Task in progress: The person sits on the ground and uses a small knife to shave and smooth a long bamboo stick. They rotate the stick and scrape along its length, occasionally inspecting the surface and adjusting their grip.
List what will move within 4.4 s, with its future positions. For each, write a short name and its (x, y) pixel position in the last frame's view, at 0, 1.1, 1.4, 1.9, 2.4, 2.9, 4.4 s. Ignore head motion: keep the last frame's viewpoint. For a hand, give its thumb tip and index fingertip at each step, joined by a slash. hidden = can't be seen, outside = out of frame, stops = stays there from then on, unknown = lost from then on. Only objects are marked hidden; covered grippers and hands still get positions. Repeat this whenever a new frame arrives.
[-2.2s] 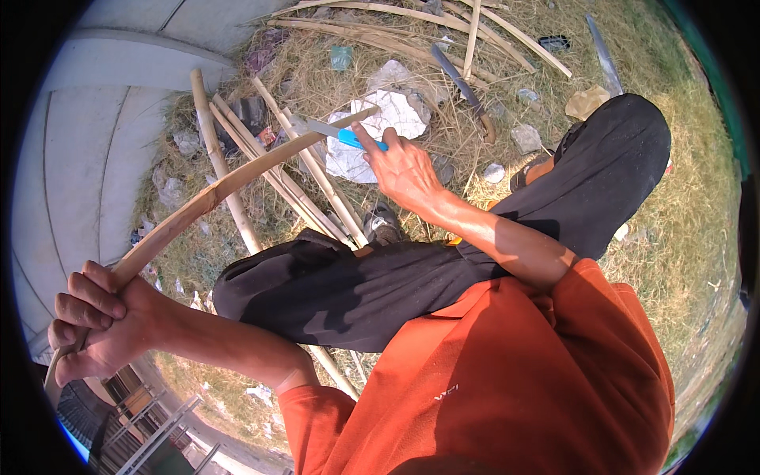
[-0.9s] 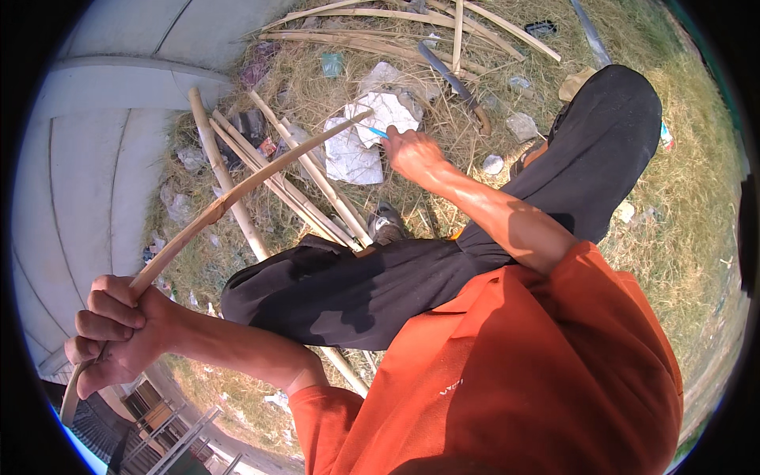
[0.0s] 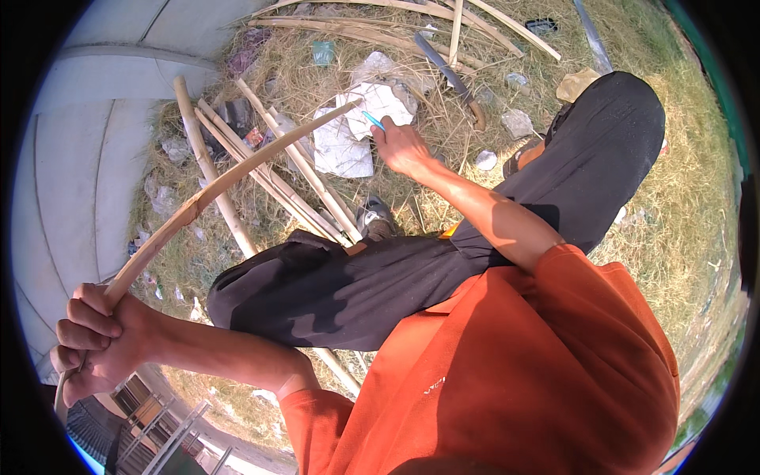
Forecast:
blue utility knife: (372, 120) (295, 167) (292, 181) (322, 141) (298, 166) (302, 163) (282, 154)
long flat bamboo strip with a knot: (199, 202) (204, 215) (215, 219) (167, 257) (178, 214) (204, 205) (198, 166)
left hand: (65, 390)/(90, 364) (111, 448)/(107, 379) (123, 470)/(115, 396) (80, 412)/(102, 352) unknown
right hand: (377, 132)/(385, 132) (318, 180)/(330, 174) (319, 199)/(328, 185) (361, 140)/(369, 135) (317, 182)/(331, 174) (347, 174)/(357, 164) (304, 181)/(320, 174)

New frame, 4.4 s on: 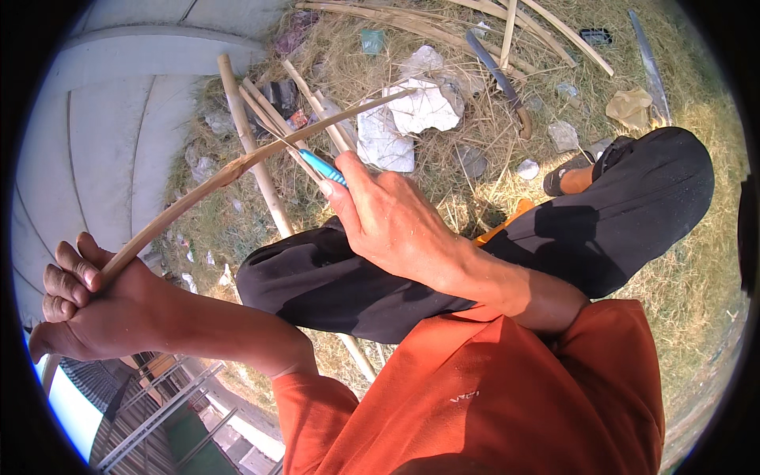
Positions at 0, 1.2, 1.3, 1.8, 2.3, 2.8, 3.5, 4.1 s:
blue utility knife: (317, 163) (421, 114) (373, 123) (336, 136) (385, 101) (384, 104) (398, 88) (435, 101)
long flat bamboo strip with a knot: (235, 169) (232, 171) (230, 164) (227, 167) (212, 156) (203, 142) (185, 135) (192, 133)
right hand: (337, 191)/(353, 184) (432, 132)/(442, 135) (386, 138)/(398, 136) (367, 148)/(378, 141) (405, 116)/(413, 112) (391, 116)/(400, 118) (405, 99)/(411, 101) (437, 111)/(447, 111)

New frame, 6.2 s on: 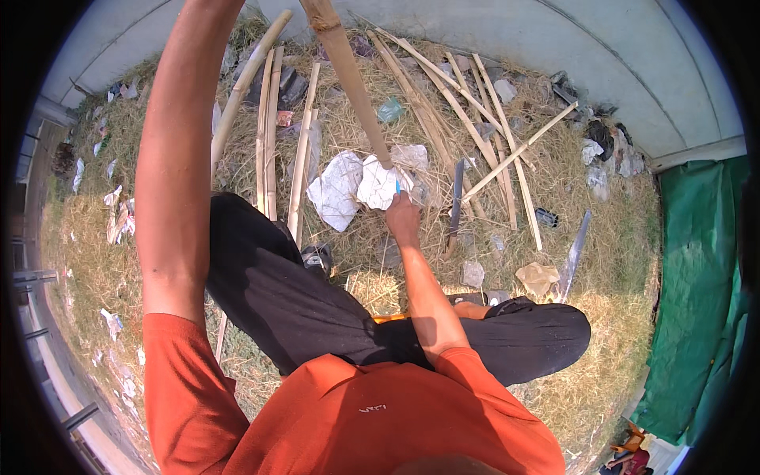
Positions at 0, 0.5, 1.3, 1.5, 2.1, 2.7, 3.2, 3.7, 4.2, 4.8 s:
blue utility knife: (398, 186) (387, 72) (361, 120) (392, 156) (388, 164) (416, 51) (380, 15) (475, 97) (505, 132) (370, 216)
long flat bamboo strip with a knot: (330, 33) (333, 36) (331, 69) (330, 77) (339, 41) (338, 41) (333, 0) (358, 33) (317, 58) (285, 91)
right hand: (400, 195)/(402, 197) (388, 128)/(397, 85) (373, 179)/(383, 131) (392, 187)/(400, 155) (391, 184)/(396, 162) (416, 105)/(423, 59) (386, 59)/outside unknown

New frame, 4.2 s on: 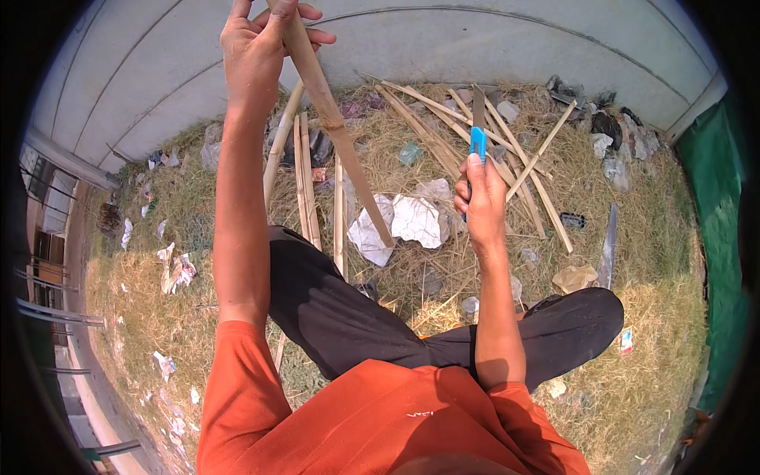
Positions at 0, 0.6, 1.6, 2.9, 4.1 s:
blue utility knife: (477, 140) (400, 242) (524, 199) (518, 115) (363, 191)
long flat bamboo strip with a knot: (330, 119) (313, 150) (306, 189) stops
pale split bamboo strip: (540, 151) (540, 151) (521, 157) (494, 127) (320, 154)
left hand: outside (264, 79)/(266, 73) (325, 254)/(321, 233) (347, 128)/(345, 111) (267, 85)/(244, 71)
right hand: (473, 158)/(462, 176) (381, 260)/(386, 251) (517, 210)/(523, 208) (503, 119)/(492, 124) (356, 200)/(359, 172)

